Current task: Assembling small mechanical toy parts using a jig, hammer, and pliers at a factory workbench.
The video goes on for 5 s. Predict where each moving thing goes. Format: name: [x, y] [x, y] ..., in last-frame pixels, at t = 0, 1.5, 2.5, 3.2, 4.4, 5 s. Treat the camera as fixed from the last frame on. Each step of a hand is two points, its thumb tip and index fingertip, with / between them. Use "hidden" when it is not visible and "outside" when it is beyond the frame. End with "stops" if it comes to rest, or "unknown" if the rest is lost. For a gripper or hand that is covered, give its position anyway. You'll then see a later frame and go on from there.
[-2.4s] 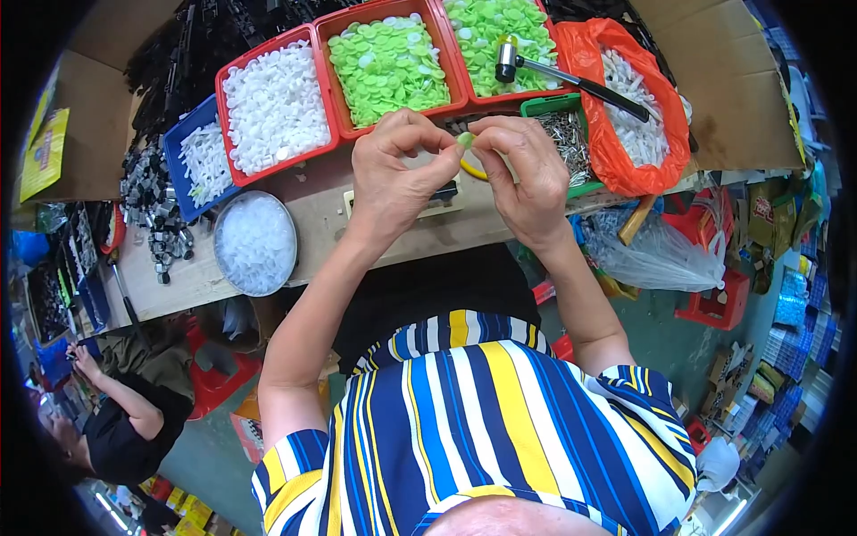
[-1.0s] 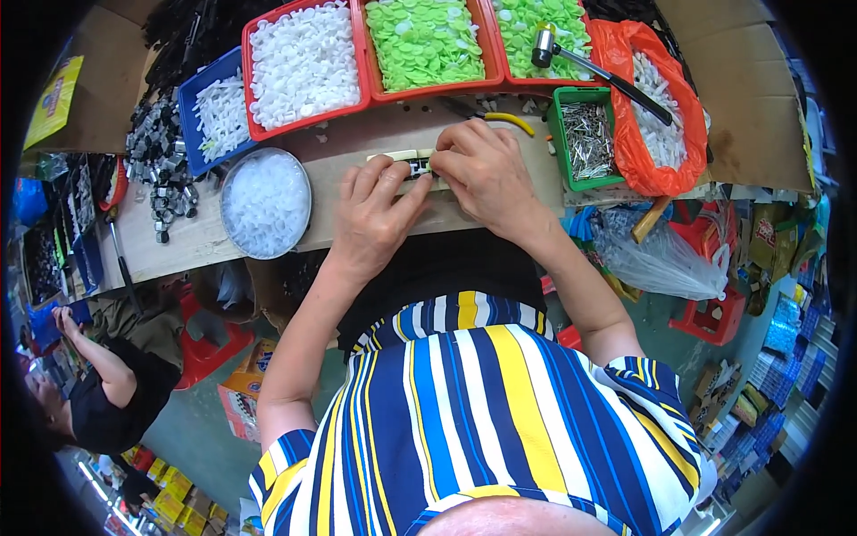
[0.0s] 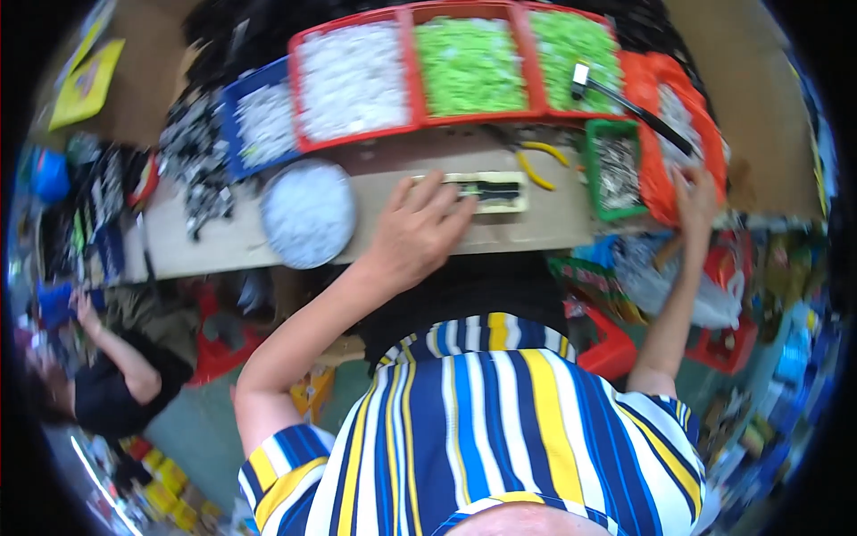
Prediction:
white plastic stick: hidden [613, 134] [463, 185] [490, 190] [490, 193] [501, 191]
small translucent plastic cap: hidden [270, 186] [425, 181] [467, 188] hidden hidden
left hand: [456, 227]/[464, 199] [276, 197]/[270, 192] [422, 196]/[418, 183] [461, 197]/[459, 185] [468, 202]/[474, 190] [465, 202]/[472, 190]
right hand: [674, 169]/[681, 170] [610, 142]/[614, 134] [483, 186]/[472, 180] [503, 209]/[504, 182] [505, 206]/[507, 185] [576, 96]/[576, 72]

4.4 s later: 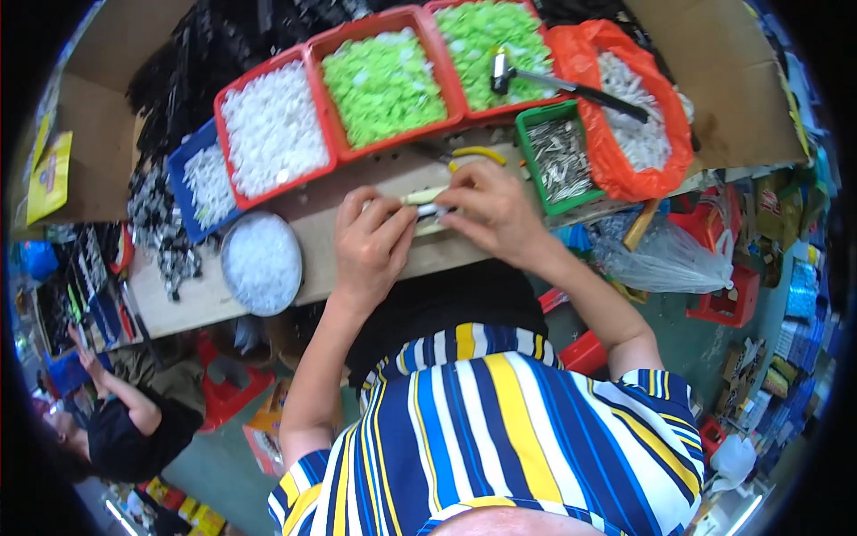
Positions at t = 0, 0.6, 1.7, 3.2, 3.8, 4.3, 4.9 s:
small hammer with black handle: [568, 87] [568, 87] [568, 87] [568, 87] [571, 83] [569, 84] [518, 201]
black toy casing top half: hidden hidden [416, 122] [422, 208] [412, 207] stops
left hand: [410, 222]/[412, 211] [408, 223]/[411, 211] [377, 165]/[379, 145] [403, 233]/[400, 212] stops
right hand: [448, 220]/[446, 199] [502, 89]/[498, 63] [394, 131]/[396, 96] [428, 215]/[420, 184] [553, 74]/[543, 57] [545, 78]/[543, 63] [490, 214]/[493, 193]

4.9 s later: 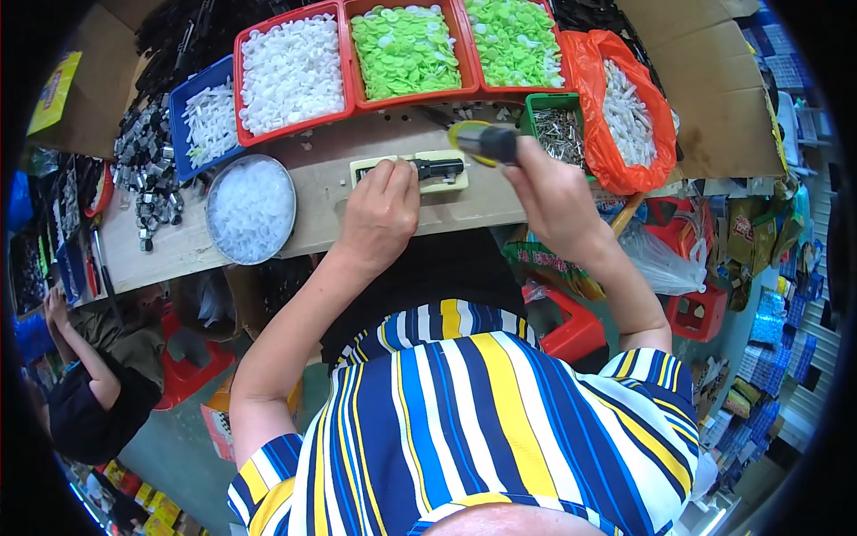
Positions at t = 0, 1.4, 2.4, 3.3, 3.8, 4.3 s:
small hammer with black handle: [528, 163] [481, 172] [500, 154] [591, 95] stops
yellow-handled pliers: [453, 125] [453, 125] hidden [459, 129] [478, 135] [468, 164]
black toy casing bottom half: [418, 172] [418, 172] [418, 172] [391, 157] [369, 176] [393, 170]
black toy casing top half: [418, 167] [418, 167] [418, 167] [386, 156] [370, 174] [391, 168]
left hand: [405, 192]/[409, 168] [407, 220]/[410, 191] [379, 201]/[382, 188] [374, 141]/[406, 124] [370, 145]/[394, 149] [418, 171]/[416, 179]
right hand: [498, 176]/[503, 156] [429, 170]/[438, 156] [457, 160]/[471, 140] [480, 158]/[489, 138] [491, 151]/[487, 142] [489, 186]/[479, 179]

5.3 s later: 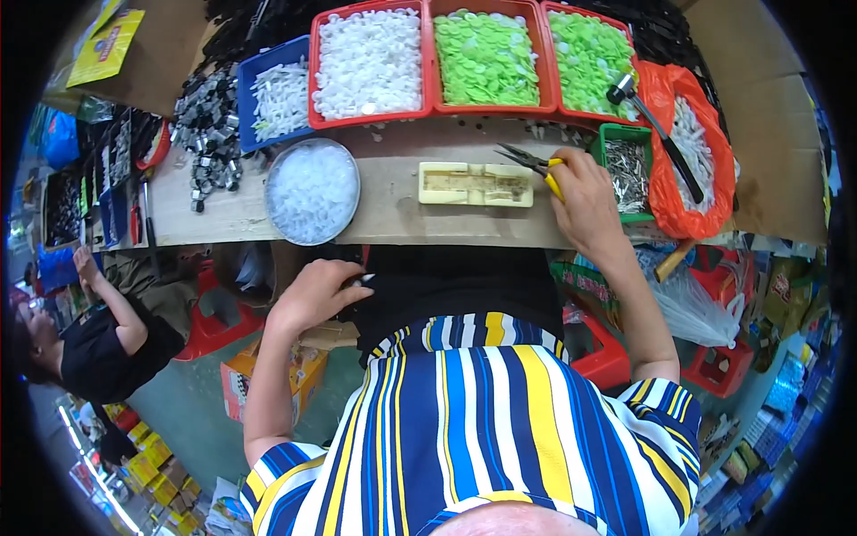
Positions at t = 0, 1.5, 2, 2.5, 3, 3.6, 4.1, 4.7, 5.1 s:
black toy casing bottom half: hidden [461, 128] [478, 179] [466, 180] stops
small black and silver block: hidden hidden hidden [260, 160] [256, 172] [369, 200] [430, 180] [440, 182] [439, 181]
left hand: [372, 287]/[363, 275] [424, 128]/[431, 117] [255, 177]/[252, 162] [263, 171]/[256, 161] [265, 173]/[256, 160] [370, 201]/[356, 193] [427, 199]/[412, 181] [441, 210]/[434, 184] [386, 78]/[388, 61]
right hand: [554, 190]/[552, 171] [479, 157]/[468, 130] [497, 193]/[483, 180] [477, 193]/[471, 184] [472, 193]/[468, 183] [427, 225]/[419, 198] [449, 192]/[450, 171] [490, 186]/[489, 164] [620, 177]/[625, 168]

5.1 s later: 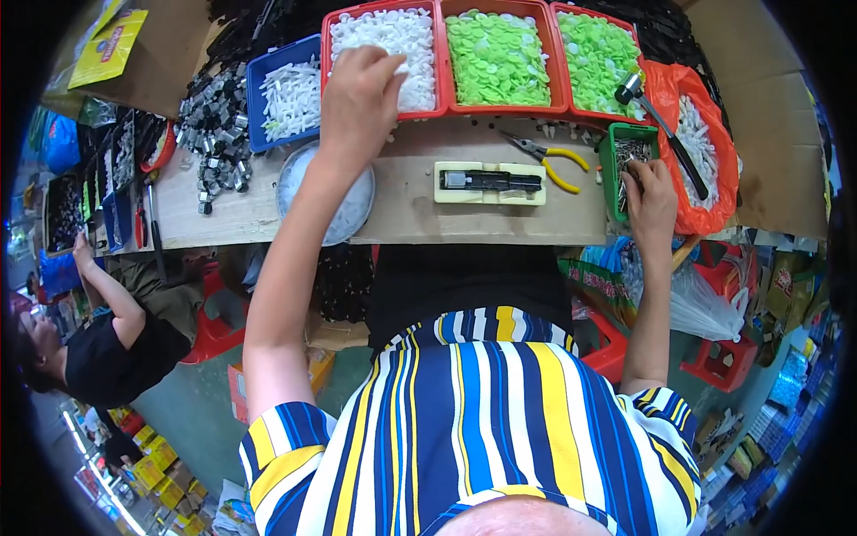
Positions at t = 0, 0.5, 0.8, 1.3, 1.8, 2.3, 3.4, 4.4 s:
white plastic gear: hidden [406, 52] [446, 114] [521, 180] [507, 178] [503, 198] [469, 180] [473, 181]
short metal axle pin: hidden hidden [623, 158] [529, 175] [517, 185] [506, 197] [471, 180] hidden
left hand: [400, 77]/[402, 60] [403, 54]/[396, 51] [433, 105]/[435, 104] [497, 166]/[510, 176] [488, 173]/[500, 177] [502, 207]/[495, 172] [462, 211]/[472, 186] [494, 108]/[485, 101]
right hand: [628, 175]/[633, 166] [620, 166]/[624, 162] [624, 165]/[627, 161] [534, 182]/[536, 172] [520, 192]/[530, 178] [508, 202]/[514, 190] [484, 180]/[486, 172] [625, 165]/[627, 161]

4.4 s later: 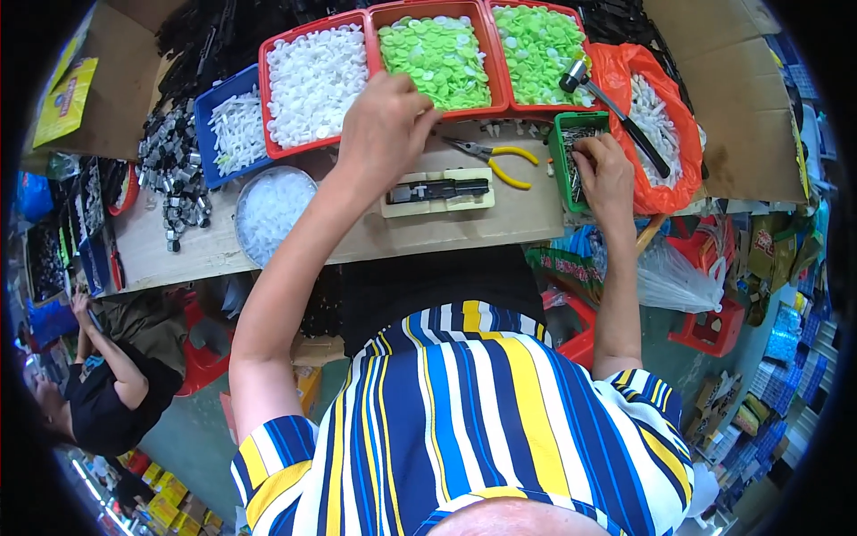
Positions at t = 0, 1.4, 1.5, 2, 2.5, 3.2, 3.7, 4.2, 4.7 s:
green plastic gear: hidden [456, 127] [459, 129] [453, 156] [445, 164] [427, 187] stops
short metal axle pin: hidden [463, 134] [464, 134] [457, 158] [449, 169] [430, 189] stops
left hand: [434, 116]/[424, 110] [449, 125]/[449, 121] [450, 129]/[450, 125] [441, 155]/[444, 148] [436, 167]/[443, 166] [419, 217]/[427, 201] stops
right hand: [579, 153]/[581, 149] [476, 142]/[474, 130] [476, 145]/[474, 133] [463, 155]/[462, 146] [456, 179]/[462, 168] [441, 195]/[443, 189] [441, 196]/[443, 191] [444, 195]/[436, 184] [450, 198]/[449, 190]

